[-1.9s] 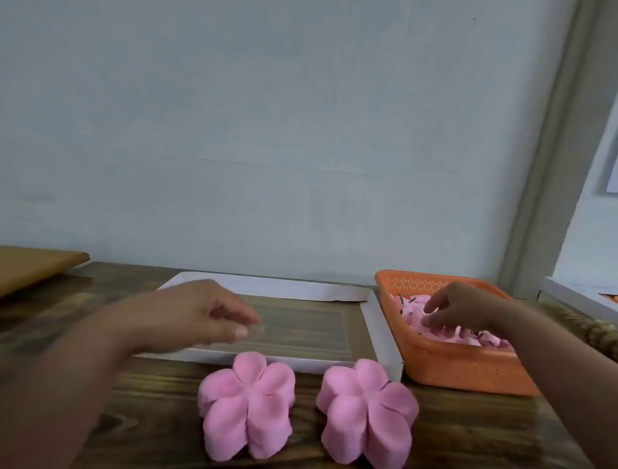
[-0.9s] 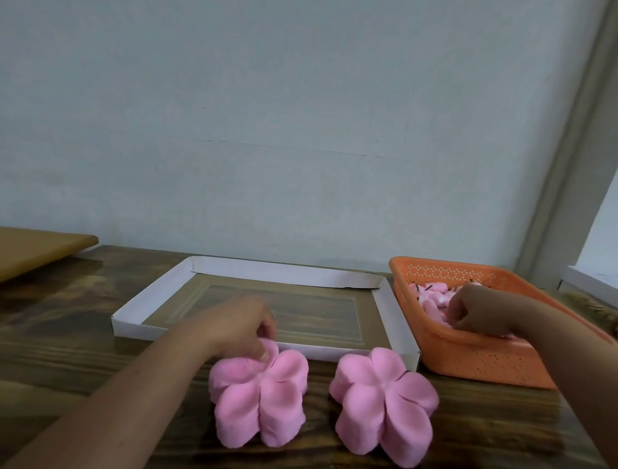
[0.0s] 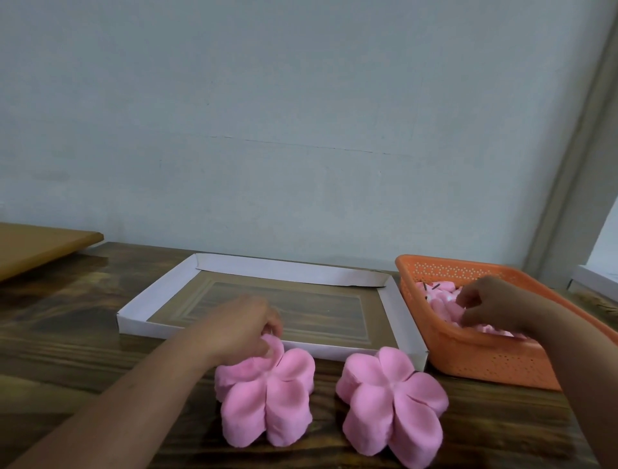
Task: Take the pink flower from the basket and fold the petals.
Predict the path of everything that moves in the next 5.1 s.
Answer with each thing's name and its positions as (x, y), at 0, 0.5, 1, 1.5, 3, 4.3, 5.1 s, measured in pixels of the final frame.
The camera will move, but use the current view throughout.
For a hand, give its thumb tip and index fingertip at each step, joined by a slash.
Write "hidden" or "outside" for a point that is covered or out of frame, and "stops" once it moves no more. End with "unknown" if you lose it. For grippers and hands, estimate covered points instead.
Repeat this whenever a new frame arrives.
pink five-petal flower layer: (267, 374) (267, 374) (267, 375) (266, 375) (299, 307) (311, 310) (315, 312)
pink flower bud with stem: hidden hidden hidden hidden (427, 245) (321, 299) (319, 309)
left hand: (266, 343)/(281, 337) (266, 337)/(277, 335) (266, 333)/(276, 338) (266, 333)/(274, 336) (291, 304)/(314, 296) (311, 307)/(339, 301) (309, 295)/(319, 296)
right hand: (463, 324)/(472, 323) (446, 314)/(460, 323) (442, 310)/(450, 321) (444, 313)/(456, 322) (422, 252)/(419, 250) (325, 301)/(316, 296) (327, 307)/(313, 296)

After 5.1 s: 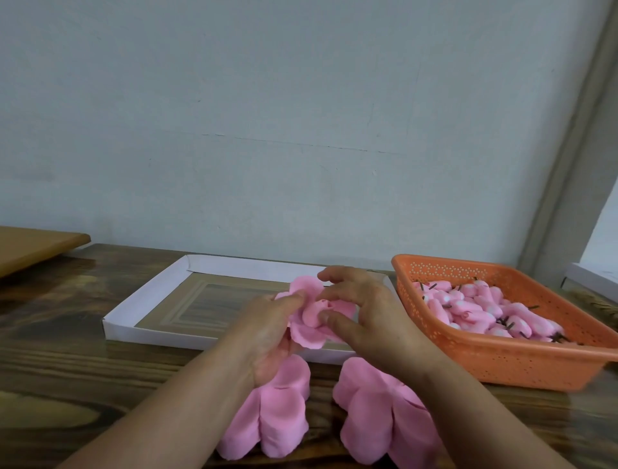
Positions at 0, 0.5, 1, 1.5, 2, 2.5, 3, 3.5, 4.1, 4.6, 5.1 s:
pink five-petal flower layer: (311, 315) (317, 325) (315, 318) (320, 321) (319, 318) (319, 315) (325, 324) (325, 334) (328, 332) (324, 329) (329, 326)
pink flower bud with stem: (315, 312) (319, 315) (323, 313) (327, 305) (327, 302) (328, 301) (322, 317) (325, 321) (327, 318) stops
left hand: (305, 297)/(315, 299) (315, 301)/(327, 304) (312, 309)/(326, 307) (318, 304)/(337, 296) (318, 302)/(328, 295) (317, 302)/(331, 294) (314, 299)/(337, 310) (309, 272)/(350, 306) (316, 299)/(344, 324) (310, 290)/(323, 298) (321, 308)/(340, 307)
right hand: (324, 310)/(309, 299) (324, 312)/(315, 310) (326, 311)/(314, 292) (325, 304)/(323, 283) (324, 300)/(322, 296) (326, 299)/(320, 293) (322, 313)/(315, 309) (320, 317)/(320, 320) (327, 314)/(316, 299) (320, 308)/(324, 311) (321, 304)/(327, 311)

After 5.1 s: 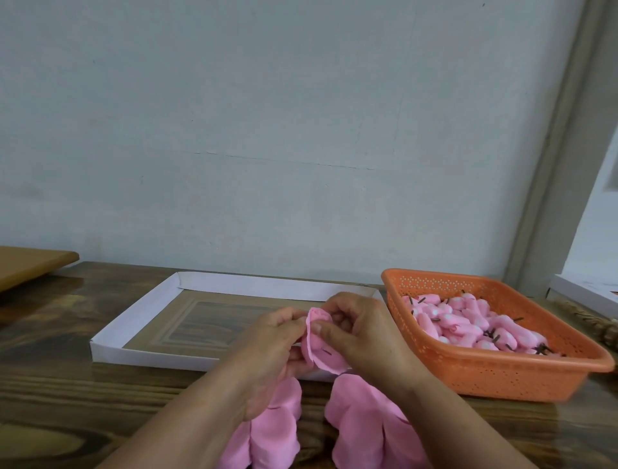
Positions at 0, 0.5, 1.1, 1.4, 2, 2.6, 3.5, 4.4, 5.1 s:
pink five-petal flower layer: (319, 343) (313, 345) (316, 353) (319, 341) (308, 331) (313, 342) (315, 357) (320, 349) (321, 354)
pink flower bud with stem: (317, 333) (315, 336) (320, 339) (320, 334) (317, 332) (317, 333) (314, 346) (320, 342) (321, 348)
left hand: (311, 325)/(330, 324) (312, 318)/(328, 323) (317, 322)/(332, 333) (314, 343)/(332, 331) (297, 334)/(316, 330) (312, 341)/(323, 335) (307, 329)/(325, 345) (310, 331)/(330, 339) (324, 353)/(331, 350)
right hand: (311, 322)/(317, 328) (306, 331)/(308, 331) (316, 339)/(307, 335) (320, 329)/(317, 326) (316, 331)/(312, 323) (315, 330)/(311, 327) (313, 340)/(304, 345) (317, 323)/(320, 331) (325, 337)/(319, 333)

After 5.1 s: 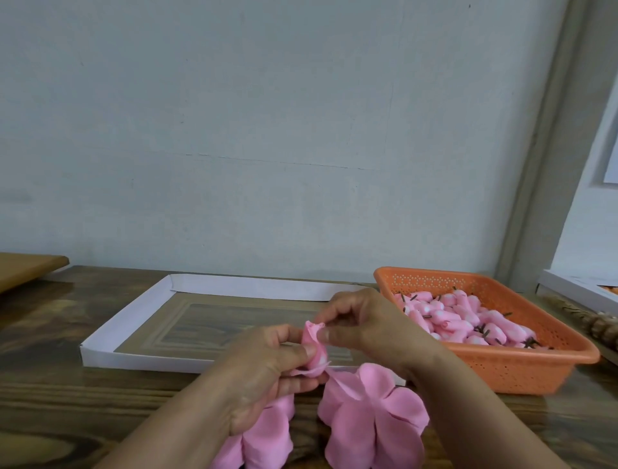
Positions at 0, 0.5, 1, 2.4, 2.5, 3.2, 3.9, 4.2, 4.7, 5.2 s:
pink five-petal flower layer: (313, 353) (318, 365) (314, 362) (319, 338) (319, 338) (317, 339) (320, 337) (318, 335) (316, 335) (305, 329)
left hand: (316, 352)/(323, 348) (321, 361)/(329, 360) (325, 350)/(327, 356) (320, 365)/(329, 331) (324, 360)/(328, 329) (315, 341)/(305, 328) (321, 335)/(322, 323) (319, 334)/(321, 320) (314, 335)/(325, 325) (305, 328)/(314, 328)
right hand: (316, 336)/(310, 331) (318, 347)/(295, 325) (313, 349)/(302, 337) (331, 325)/(316, 326) (329, 327)/(316, 327) (321, 332)/(316, 333) (325, 334)/(310, 325) (323, 330)/(311, 322) (327, 327)/(308, 309) (315, 374)/(307, 339)

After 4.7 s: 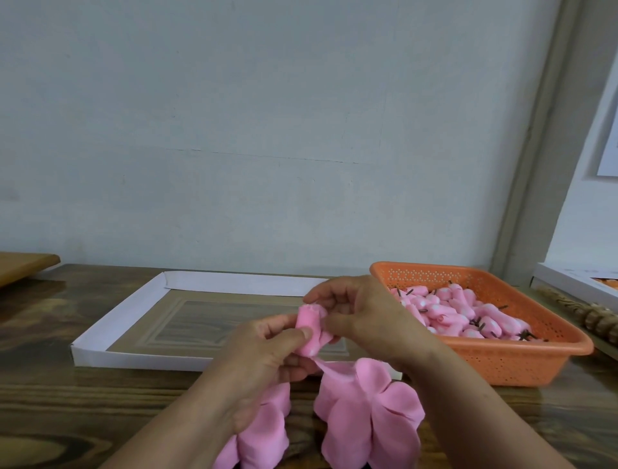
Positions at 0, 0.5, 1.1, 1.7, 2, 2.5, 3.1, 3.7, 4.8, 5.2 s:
pink five-petal flower layer: (311, 331) (300, 325) (304, 333) (309, 322) (310, 323) (310, 318) (309, 321) (307, 321) (305, 318) (312, 318)
left hand: (309, 330)/(320, 320) (300, 324)/(309, 323) (300, 326)/(311, 325) (314, 335)/(320, 334) (306, 333)/(323, 333) (306, 324)/(314, 319) (308, 328)/(320, 329) (304, 331)/(323, 328) (304, 322)/(316, 314) (310, 325)/(318, 315)
right hand: (323, 323)/(303, 305) (311, 370)/(302, 334) (326, 372)/(301, 325) (308, 323)/(315, 324) (309, 321)/(318, 326) (322, 311)/(324, 321) (318, 319)/(319, 319) (309, 318)/(324, 318) (313, 310)/(313, 313) (317, 311)/(322, 307)

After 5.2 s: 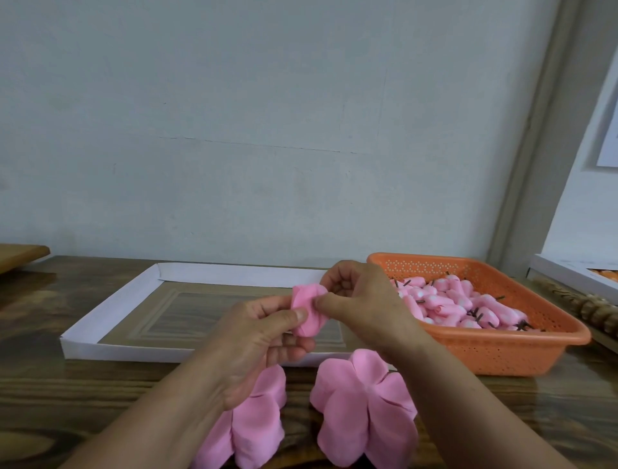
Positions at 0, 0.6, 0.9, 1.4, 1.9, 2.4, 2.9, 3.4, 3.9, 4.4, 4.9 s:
pink five-petal flower layer: (308, 308) (306, 306) (303, 306) (310, 312) (309, 314) (311, 318) (313, 339) (284, 291) (286, 284) (268, 292) (264, 293)
left hand: (306, 315)/(315, 305) (306, 308)/(317, 300) (307, 306)/(318, 303) (321, 304)/(335, 302) (316, 314)/(323, 300) (314, 321)/(326, 311) (323, 345)/(329, 353) (294, 289)/(303, 294) (298, 282)/(307, 288) (281, 273)/(293, 292) (282, 265)/(297, 288)
right hand: (313, 301)/(318, 297) (318, 298)/(320, 309) (301, 303)/(312, 320) (302, 311)/(309, 297) (304, 307)/(312, 310) (309, 307)/(317, 310) (315, 320)/(306, 316) (293, 297)/(314, 297) (294, 307)/(307, 307) (264, 315)/(275, 315) (266, 312)/(276, 311)

